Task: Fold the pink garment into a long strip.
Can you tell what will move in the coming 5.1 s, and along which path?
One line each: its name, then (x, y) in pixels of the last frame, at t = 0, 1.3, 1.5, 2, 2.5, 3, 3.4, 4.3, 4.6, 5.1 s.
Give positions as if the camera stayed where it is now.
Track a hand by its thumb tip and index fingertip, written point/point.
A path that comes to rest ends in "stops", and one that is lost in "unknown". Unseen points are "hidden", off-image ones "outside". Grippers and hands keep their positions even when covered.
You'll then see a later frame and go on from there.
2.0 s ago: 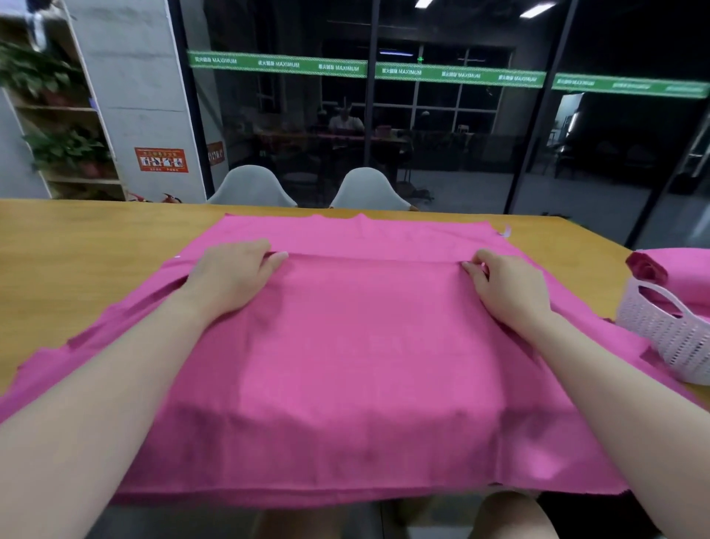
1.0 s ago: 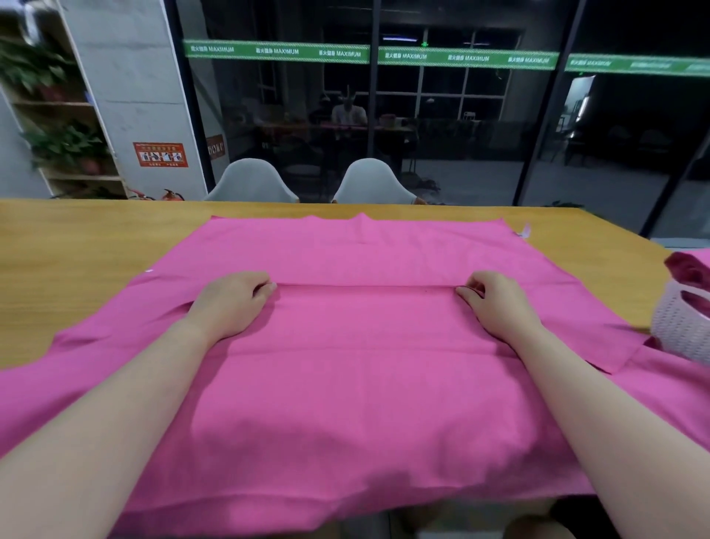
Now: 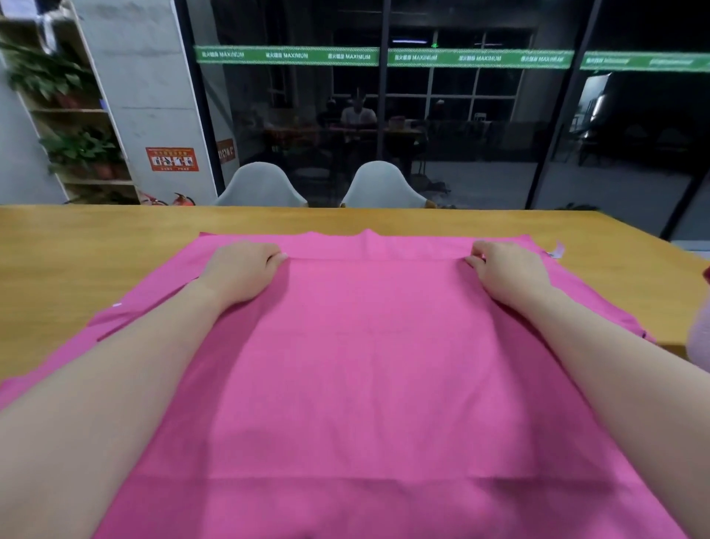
pink cloth garment: (366, 378) (365, 432) (367, 441) (375, 399) (369, 398) (367, 433) (370, 433) (362, 398) (364, 402) (402, 394)
left hand: (281, 251)/(268, 269) (245, 337)/(227, 363) (247, 332)/(229, 353) (274, 264)/(255, 283) (276, 285)/(263, 302) (256, 316)/(242, 336) (245, 275)/(227, 296) (267, 282)/(250, 294) (260, 282)/(252, 290) (400, 287)/(386, 290)
right hand: (471, 254)/(480, 263) (498, 347)/(512, 363) (499, 343)/(513, 357) (479, 272)/(489, 282) (467, 292)/(478, 301) (478, 316)/(493, 329) (491, 282)/(500, 295) (455, 287)/(467, 294) stops

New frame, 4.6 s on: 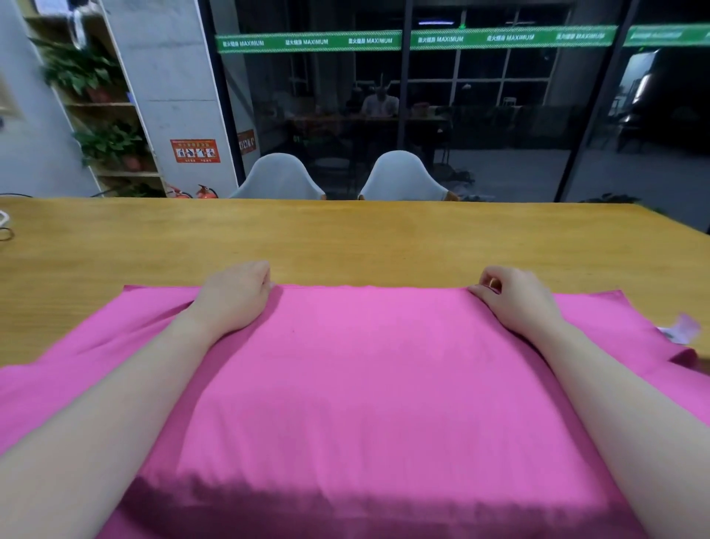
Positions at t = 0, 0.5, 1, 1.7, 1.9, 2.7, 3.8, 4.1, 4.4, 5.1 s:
pink cloth garment: (372, 406) (411, 399) (385, 408) (376, 420) (384, 423) (416, 401) (408, 418) (396, 442) (399, 453) (362, 451)
left hand: (268, 279)/(260, 286) (412, 286)/(398, 290) (381, 290)/(382, 292) (361, 295)/(364, 298) (434, 309)/(428, 301) (475, 304)/(476, 292) (529, 370)/(516, 309) (542, 415)/(532, 345) (562, 428)/(550, 353) (337, 379)/(327, 333)
right hand: (472, 288)/(483, 294) (470, 287)/(485, 294) (453, 291)/(469, 298) (505, 363)/(516, 344) (547, 381)/(548, 356) (581, 306)/(588, 317) (562, 367)/(578, 331) (584, 417)/(610, 362) (578, 388)/(602, 386) (477, 351)/(495, 350)

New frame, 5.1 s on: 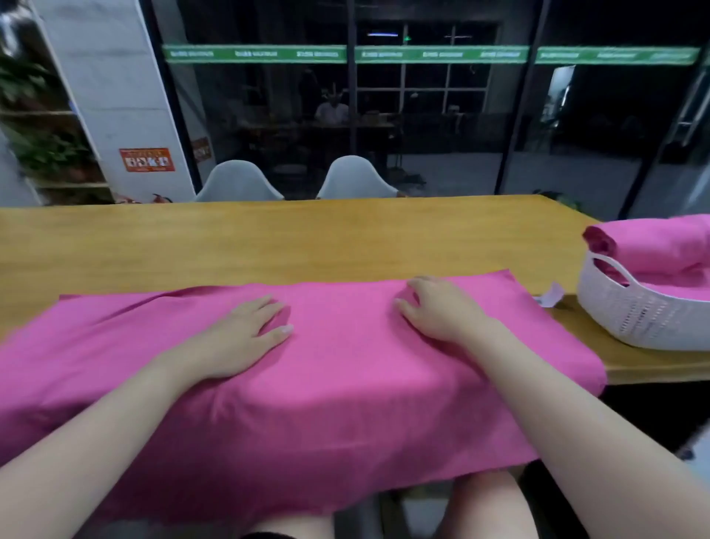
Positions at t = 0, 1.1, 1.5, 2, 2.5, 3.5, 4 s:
pink cloth garment: (316, 383) (229, 370) (217, 366) (213, 364) (223, 364) (242, 374) (300, 383)
left hand: (293, 328)/(284, 300) (70, 339)/(62, 343) (59, 314)/(41, 321) (14, 297)/(11, 300) (42, 297)/(27, 313) (142, 305)/(150, 301) (187, 329)/(175, 299)
right hand: (399, 301)/(414, 301) (139, 302)/(154, 295) (163, 293)/(165, 295) (164, 292)/(168, 295) (170, 286)/(175, 289) (228, 292)/(225, 295) (374, 320)/(372, 297)

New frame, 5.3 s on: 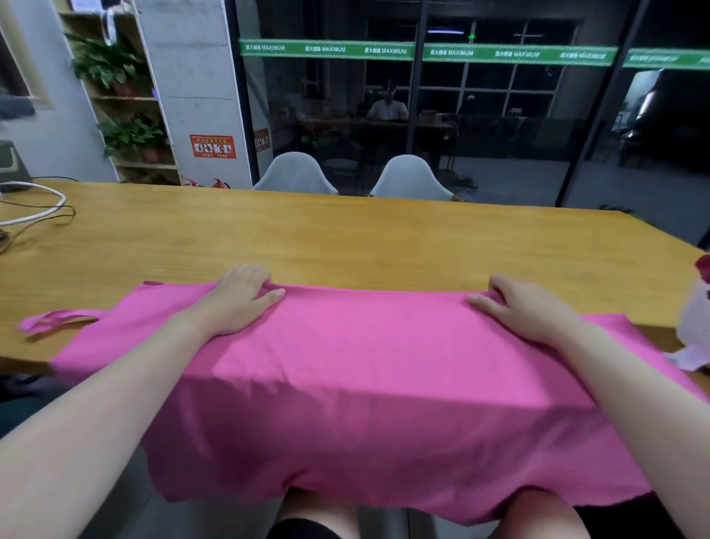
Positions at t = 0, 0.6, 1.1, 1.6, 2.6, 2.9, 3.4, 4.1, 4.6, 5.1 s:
pink cloth garment: (372, 383) (380, 389) (372, 375) (373, 381) (373, 364) (375, 340) (377, 319) (380, 303) (377, 285) (368, 293)
left hand: (282, 290)/(261, 295) (278, 326)/(261, 299) (292, 313)/(268, 277) (285, 353)/(262, 305) (306, 331)/(281, 291) (319, 300)/(294, 269) (324, 285)/(299, 265) (334, 280)/(314, 256) (361, 284)/(342, 261) (404, 327)/(380, 285)
right hand: (471, 299)/(501, 306) (468, 328)/(493, 322) (438, 320)/(467, 288) (448, 360)/(472, 312) (450, 344)/(472, 304) (442, 311)/(463, 283) (442, 298)/(455, 277) (437, 286)/(452, 265) (440, 276)/(443, 276) (545, 332)/(567, 309)

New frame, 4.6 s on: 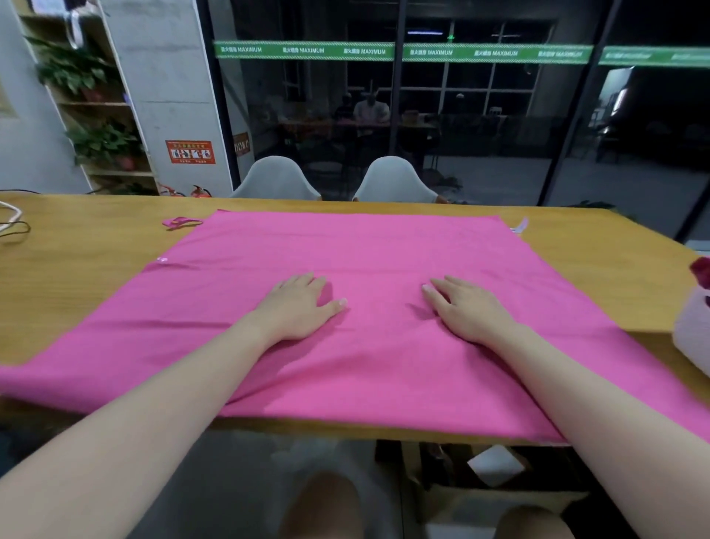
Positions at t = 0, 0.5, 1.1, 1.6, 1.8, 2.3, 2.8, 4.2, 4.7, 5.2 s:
pink cloth garment: (361, 300) (350, 311) (373, 307) (362, 306) (356, 314) (350, 329) (347, 334) (363, 325) (373, 329) (355, 333)
left hand: (343, 301)/(322, 276) (390, 351)/(363, 302) (373, 370)/(348, 323) (113, 371)/(74, 343) (95, 369)/(71, 355) (168, 401)/(177, 365) (171, 451)/(172, 369) (447, 386)/(409, 336) (473, 431)/(436, 354) (410, 440)/(444, 392)
right hand: (428, 289)/(431, 288) (542, 348)/(563, 320) (374, 345)/(384, 320) (274, 370)/(290, 329) (262, 381)/(284, 339) (326, 422)/(309, 420) (324, 429)/(321, 414) (528, 379)/(540, 347) (632, 428)/(644, 379) (635, 457)/(621, 394)

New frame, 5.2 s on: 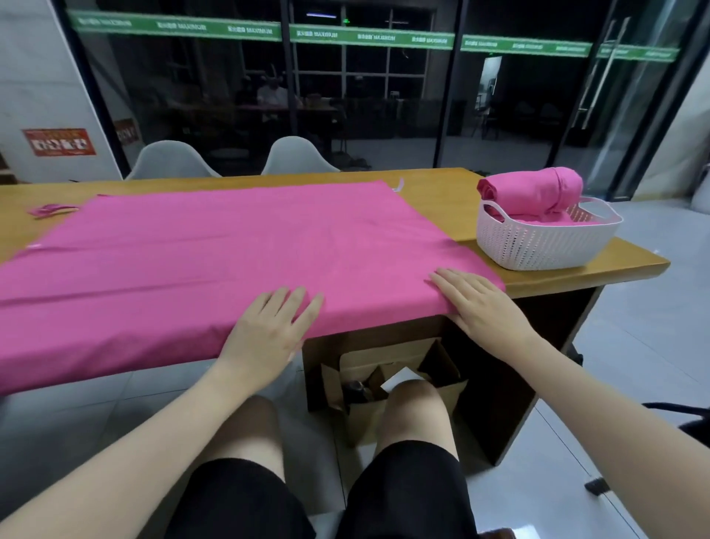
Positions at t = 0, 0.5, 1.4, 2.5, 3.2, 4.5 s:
pink cloth garment: (238, 261) (234, 265) (239, 265) (240, 235) (244, 229) (247, 243)
left hand: (296, 337)/(313, 292) (279, 336)/(281, 316) (272, 343)/(262, 339) (223, 225)/(198, 241) (244, 231)/(218, 236) (235, 225)/(230, 226)
right hand: (447, 314)/(434, 274) (427, 326)/(412, 288) (377, 319)/(351, 292) (459, 222)/(442, 210) (407, 217)/(411, 220) (413, 213)/(420, 209)

